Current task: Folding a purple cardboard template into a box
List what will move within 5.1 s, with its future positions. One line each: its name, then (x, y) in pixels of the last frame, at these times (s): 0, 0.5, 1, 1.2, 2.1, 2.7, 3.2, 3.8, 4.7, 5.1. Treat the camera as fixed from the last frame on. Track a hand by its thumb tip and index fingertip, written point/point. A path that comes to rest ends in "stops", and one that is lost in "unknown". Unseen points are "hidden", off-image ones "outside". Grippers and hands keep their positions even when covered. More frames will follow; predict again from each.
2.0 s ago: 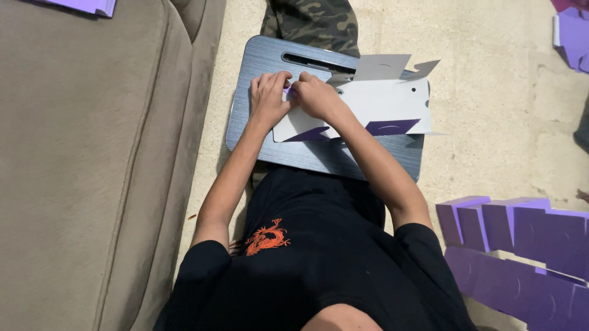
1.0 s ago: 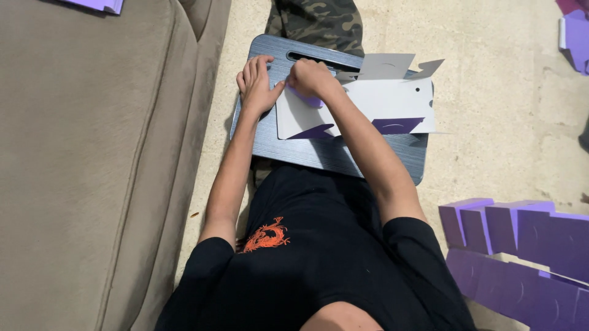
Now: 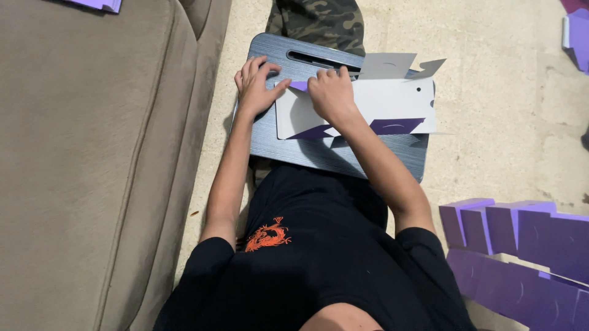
purple and white cardboard box template: (358, 105) (357, 105) (359, 106) (359, 107) (380, 91) (351, 69) (353, 65) (352, 63) (340, 65) (335, 64)
left hand: (289, 82)/(281, 74) (287, 79)/(280, 83) (288, 80)/(280, 81) (292, 83)/(283, 87) (323, 123)/(322, 117) (320, 117)/(319, 115) (327, 112)/(322, 108) (324, 107)/(329, 124) (320, 108)/(330, 126) (327, 111)/(337, 129)
right hand: (319, 88)/(316, 86) (285, 110)/(290, 98) (288, 126)/(293, 126) (295, 139)/(299, 136) (347, 156)/(344, 153) (340, 151)/(339, 143) (336, 121)/(332, 130) (337, 114)/(332, 124) (352, 113)/(343, 123) (354, 113)/(340, 125)

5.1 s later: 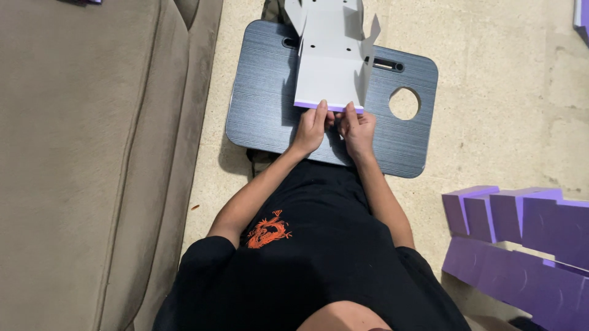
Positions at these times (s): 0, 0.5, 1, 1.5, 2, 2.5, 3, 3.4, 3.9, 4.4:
purple and white cardboard box template: (331, 52) (333, 52) (334, 76) (349, 76) (359, 73) (395, 52) (357, 37) (342, 56) (347, 62) (358, 63)
left hand: (324, 101)/(335, 120) (335, 111)/(340, 116) (346, 176)/(356, 173) (316, 116)/(325, 81) (350, 83)/(351, 77) (375, 11)/(390, 11) (367, 57)/(352, 19) (351, 63)/(343, 41) (360, 70)/(347, 51) (373, 79)/(361, 54)
right hand: (352, 103)/(339, 116) (368, 100)/(356, 117) (408, 109)/(409, 129) (430, 77)/(428, 84) (451, 73)/(448, 77) (323, 141)/(314, 134) (421, 115)/(409, 104) (435, 91)/(427, 103) (416, 91)/(407, 109) (405, 90)/(392, 98)

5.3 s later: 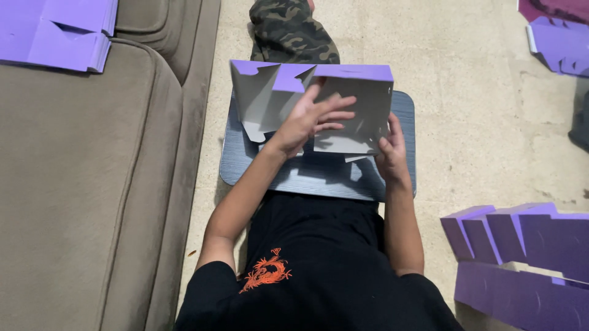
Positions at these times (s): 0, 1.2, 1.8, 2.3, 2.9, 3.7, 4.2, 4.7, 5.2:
purple and white cardboard box template: (313, 106) (293, 126) (293, 126) (293, 126) (293, 126) (293, 126) (293, 126) (289, 125) (305, 124)
blue-gray woodgrain lap desk: (318, 138) (318, 138) (318, 138) (316, 143) (310, 151) stops
left hand: (334, 105)/(327, 83) (240, 192)/(232, 186) (251, 203)/(226, 194) (245, 191)/(242, 181) (216, 194)/(224, 179) (214, 151)/(222, 151) (263, 149)/(261, 133) (310, 155)/(317, 152) (336, 121)/(337, 120)
right hand: (383, 138)/(384, 109) (384, 207)/(388, 202) (370, 225)/(371, 217) (415, 201)/(401, 187) (413, 209)/(399, 190) (373, 219)/(373, 212) (409, 173)/(416, 162) (340, 167)/(339, 161) (373, 125)/(385, 107)

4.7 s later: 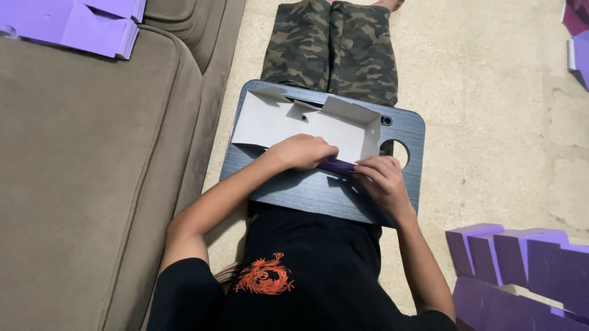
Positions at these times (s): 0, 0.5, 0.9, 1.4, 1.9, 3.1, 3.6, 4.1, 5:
purple and white cardboard box template: (308, 129) (327, 133) (324, 126) (320, 126) (365, 122) (399, 132) (386, 134) (383, 135) (388, 137)
left hand: (325, 158)/(333, 156) (358, 128)/(359, 127) (371, 126)/(379, 120) (371, 134)/(379, 122) (343, 163)/(329, 144) (348, 152)/(341, 109) (335, 166)/(333, 160) (320, 133)/(324, 137) (339, 142)/(340, 143)
right hand: (355, 174)/(355, 168) (397, 137)/(414, 120) (385, 140)/(392, 118) (378, 148)/(385, 131) (349, 182)/(351, 180) (386, 135)/(388, 123) (391, 137)/(394, 126) (390, 143)/(395, 127) (409, 166)/(408, 163)

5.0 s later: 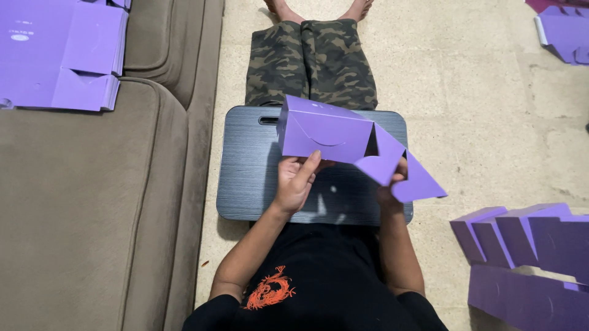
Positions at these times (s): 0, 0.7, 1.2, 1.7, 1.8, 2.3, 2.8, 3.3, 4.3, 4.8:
purple and white cardboard box template: (354, 143) (354, 151) (357, 155) (352, 156) (352, 157) (369, 146) (361, 144) (357, 143) (349, 134) (353, 131)
left hand: (318, 153)/(319, 153) (331, 162)/(335, 158) (336, 163)/(340, 163) (343, 168)/(348, 163) (345, 167)/(350, 167) (330, 192)/(323, 195) (327, 177)/(291, 139) (323, 170)/(297, 153) (313, 169)/(307, 167) (320, 154)/(315, 153)
right hand: (393, 164)/(392, 161) (381, 166)/(379, 176) (369, 167)/(369, 180) (361, 163)/(365, 161) (363, 159)/(366, 158) (379, 153)/(375, 151) (387, 149)/(370, 150) (312, 203)/(308, 195) (363, 172)/(356, 169) (358, 158)/(364, 145)

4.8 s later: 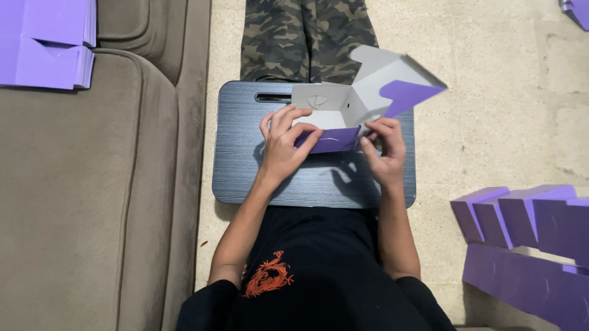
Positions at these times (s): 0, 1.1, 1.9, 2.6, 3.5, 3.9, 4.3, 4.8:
purple and white cardboard box template: (357, 109) (343, 116) (335, 114) (335, 117) (336, 131) (337, 141) stops
left hand: (321, 133)/(315, 132) (302, 136)/(303, 144) (295, 120)/(290, 105) (293, 122)/(289, 103) (297, 141)/(295, 108) (305, 145)/(299, 110) stops
right hand: (362, 138)/(369, 124) (362, 137)/(360, 149) (376, 126)/(362, 132) (395, 121)/(376, 124) (381, 143)/(379, 110) (377, 139)/(372, 111) stops

